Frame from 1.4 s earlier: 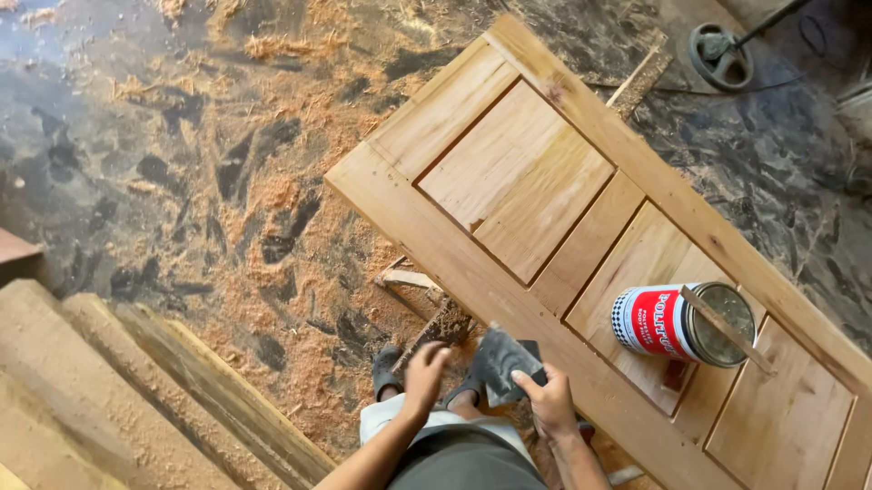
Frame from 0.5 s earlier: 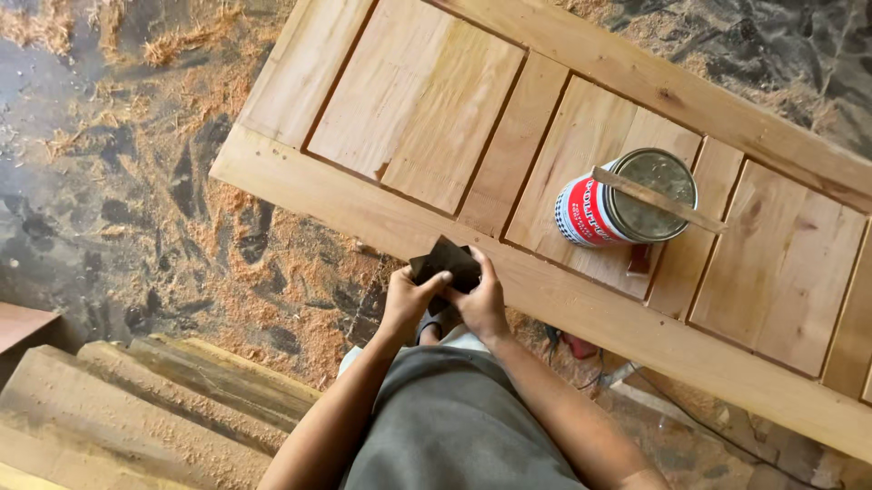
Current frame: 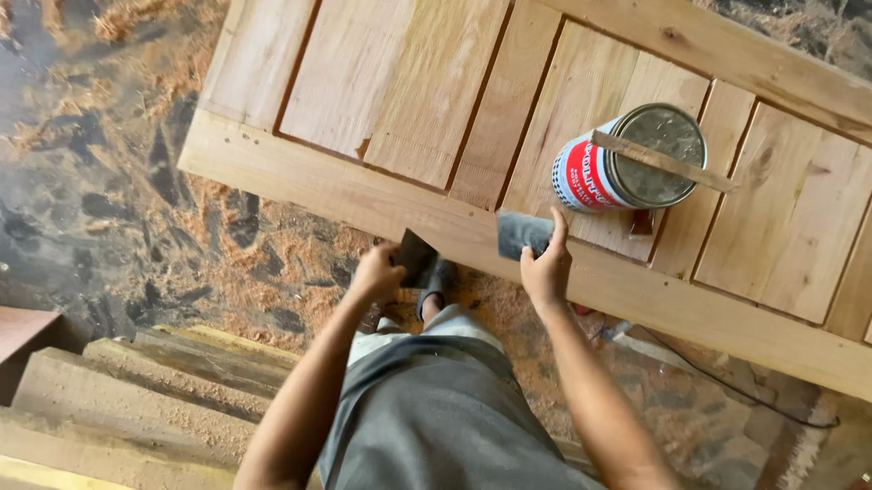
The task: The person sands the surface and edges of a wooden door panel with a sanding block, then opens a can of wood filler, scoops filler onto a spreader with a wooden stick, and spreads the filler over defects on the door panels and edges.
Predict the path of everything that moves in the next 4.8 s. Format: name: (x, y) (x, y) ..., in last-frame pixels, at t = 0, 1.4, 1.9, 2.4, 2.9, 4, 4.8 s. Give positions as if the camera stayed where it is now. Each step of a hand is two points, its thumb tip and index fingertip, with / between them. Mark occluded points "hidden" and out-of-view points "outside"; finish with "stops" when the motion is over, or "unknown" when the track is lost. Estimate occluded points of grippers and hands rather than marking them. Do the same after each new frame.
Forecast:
dark metal scraper blade: (414, 257) (430, 236) (415, 234) (416, 236) (403, 228) (392, 229) (400, 236)
left hand: (407, 269)/(412, 246) (431, 260)/(427, 257) (415, 258)/(415, 269) (416, 257)/(411, 259) (388, 240)/(391, 241) (385, 239)/(387, 243) (399, 253)/(405, 257)
right hand: (515, 244)/(541, 207) (391, 245)/(386, 223) (400, 221)/(396, 212) (403, 231)/(403, 222) (390, 234)/(379, 221) (390, 233)/(385, 218) (402, 237)/(398, 225)

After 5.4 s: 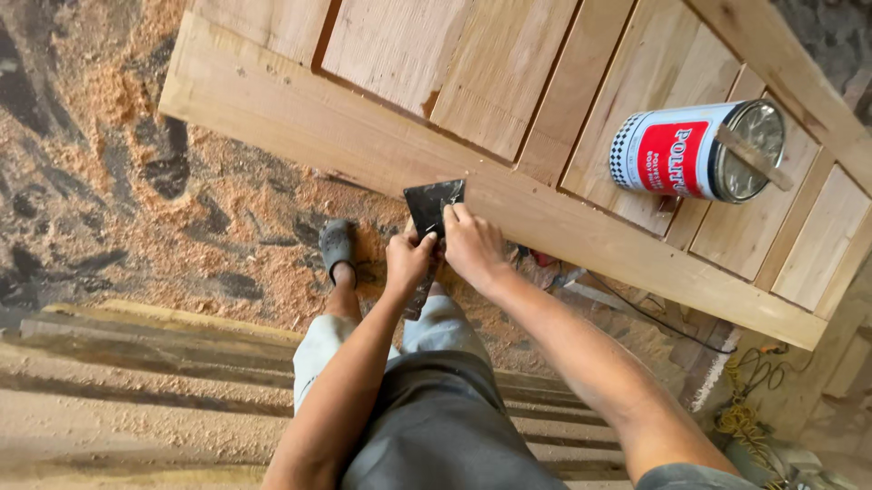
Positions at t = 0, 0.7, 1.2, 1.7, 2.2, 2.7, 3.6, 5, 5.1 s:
dark metal scraper blade: (433, 204) (431, 201) (436, 181) (417, 192) (353, 234) (326, 256) (382, 264) (431, 183) (431, 180)
dark metal scraper blade: hidden hidden hidden hidden hidden (428, 242) (444, 221) hidden hidden
left hand: (436, 230)/(438, 240) (420, 219)/(421, 219) (413, 199)/(413, 208) (402, 190)/(400, 196) (342, 240)/(344, 236) (310, 273)/(315, 252) (367, 275)/(373, 242) (423, 195)/(419, 199) (423, 197)/(419, 203)
right hand: (457, 208)/(452, 191) (459, 220)/(452, 208) (423, 217)/(417, 197) (438, 189)/(433, 173) (458, 182)/(450, 179) (432, 237)/(417, 223) (448, 243)/(442, 227) (416, 201)/(410, 174) (416, 204)/(409, 178)

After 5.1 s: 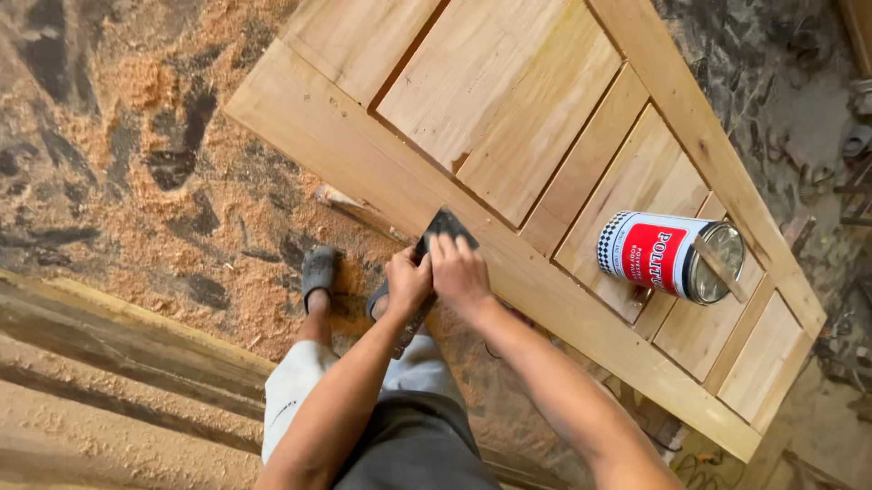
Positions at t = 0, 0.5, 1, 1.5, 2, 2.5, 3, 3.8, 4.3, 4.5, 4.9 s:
dark metal scraper blade: (444, 231) (424, 245) (422, 244) (424, 246) (389, 272) (276, 247) (402, 256) (443, 250) hidden hidden hidden
dark metal scraper blade: hidden hidden hidden hidden hidden (363, 237) (440, 237) (425, 218) stops
left hand: (435, 245)/(428, 249) (416, 244)/(411, 239) (415, 240)/(412, 227) (416, 243)/(410, 234) (375, 275)/(372, 278) (259, 281)/(251, 264) (414, 291)/(416, 277) (421, 220)/(419, 234) (425, 228)/(414, 229) stops
right hand: (429, 249)/(427, 225) (444, 246)/(436, 220) (446, 239)/(443, 212) (446, 238)/(440, 225) (463, 242)/(451, 226) (389, 248)/(374, 234) (421, 293)/(434, 265) (454, 257)/(447, 232) (436, 238)/(427, 213) (431, 230)/(426, 202) (426, 235)/(420, 214)

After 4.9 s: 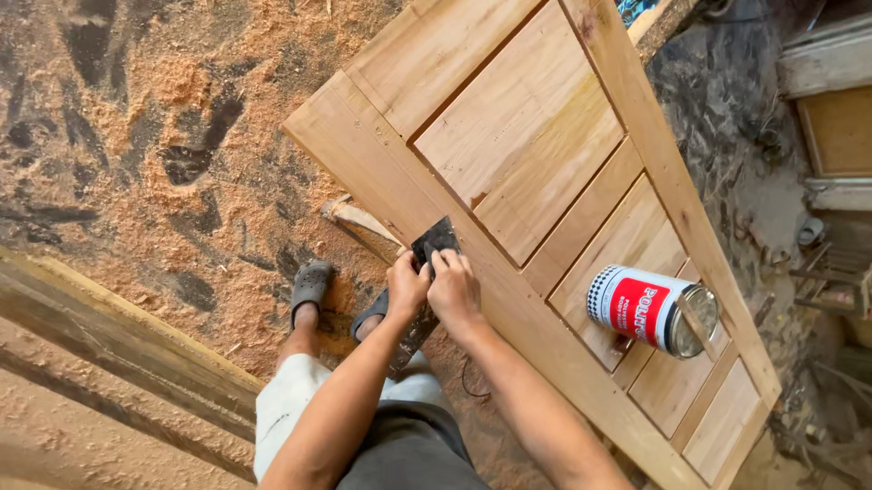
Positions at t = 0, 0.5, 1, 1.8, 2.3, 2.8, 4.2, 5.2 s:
dark metal scraper blade: (436, 242) (435, 242) (429, 241) (428, 241) (444, 255) (449, 259) (441, 258) (306, 295)
left hand: (434, 254)/(426, 254) (433, 251)/(427, 241) (434, 252)/(424, 250) (435, 251)/(425, 249) (431, 251)/(422, 262) (443, 266)/(436, 280) (440, 277)/(437, 289) (289, 314)/(296, 290)
right hand: (436, 261)/(432, 241) (427, 257)/(426, 230) (430, 250)/(436, 225) (447, 239)/(446, 238) (467, 284)/(464, 261) (445, 282)/(449, 267) (462, 265)/(463, 258) (402, 235)/(408, 245)

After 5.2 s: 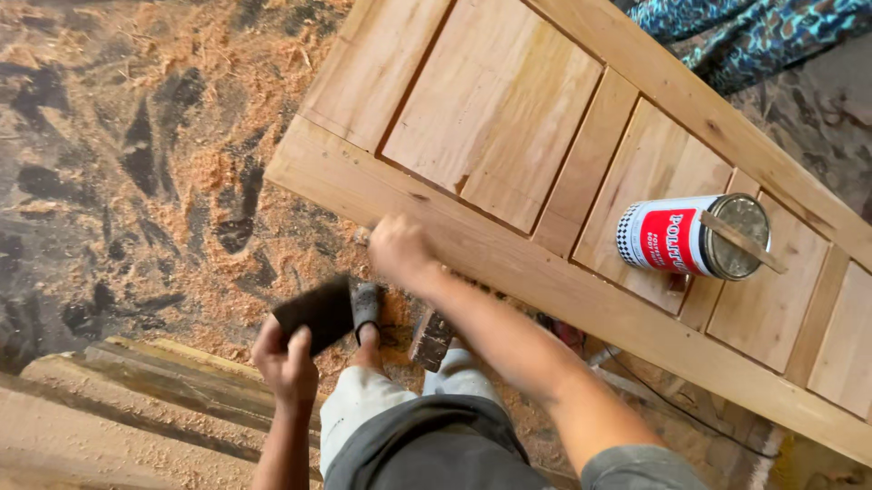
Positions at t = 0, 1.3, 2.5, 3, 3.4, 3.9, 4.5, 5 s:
dark metal scraper blade: (316, 313) (448, 240) (445, 240) (447, 239) (439, 240) (443, 234) (448, 245) (461, 244)
left hand: (305, 333)/(307, 311) (456, 266)/(443, 248) (442, 251)/(440, 259) (446, 252)/(441, 264) (445, 248)/(440, 259) (441, 242)/(442, 249) (451, 254)/(451, 262) (453, 258)/(452, 266)
right hand: (395, 237)/(406, 244) (508, 286)/(499, 277) (441, 249)/(441, 235) (446, 239)/(444, 225) (446, 235)/(448, 235) (455, 243)/(455, 243) (468, 262)/(464, 247) (457, 264)/(460, 253)

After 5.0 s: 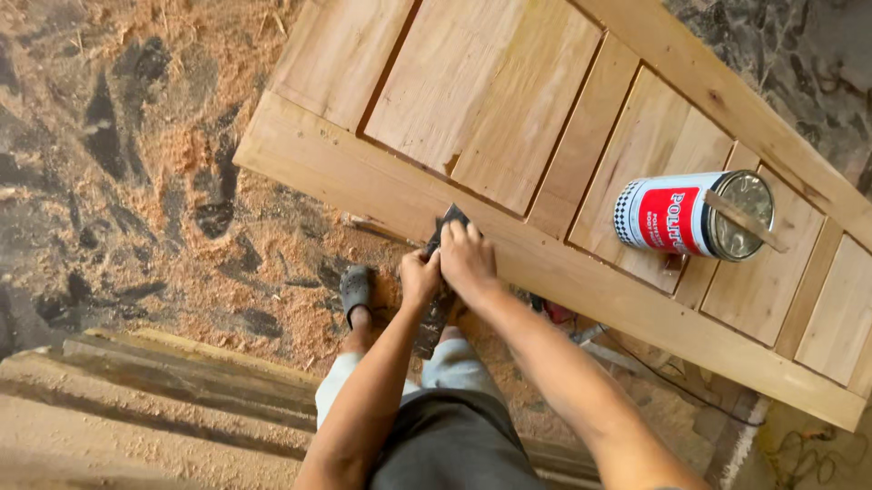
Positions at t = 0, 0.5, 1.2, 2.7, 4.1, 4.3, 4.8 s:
dark metal scraper blade: hidden hidden (504, 239) (423, 280) (507, 288) (510, 276) (519, 294)
dark metal scraper blade: (448, 226) (450, 228) (390, 290) (323, 305) (415, 271) (487, 313) (479, 288)
left hand: (441, 241)/(439, 249) (447, 241)/(441, 255) (373, 285)/(373, 282) (309, 284)/(319, 277) (406, 279)/(410, 266) (480, 329)/(490, 314) (477, 309)/(468, 304)
right hand: (444, 249)/(447, 236) (444, 239)/(450, 218) (487, 234)/(481, 218) (414, 217)/(423, 251) (531, 272)/(522, 276) (542, 269)/(534, 279) (539, 267)/(533, 277)

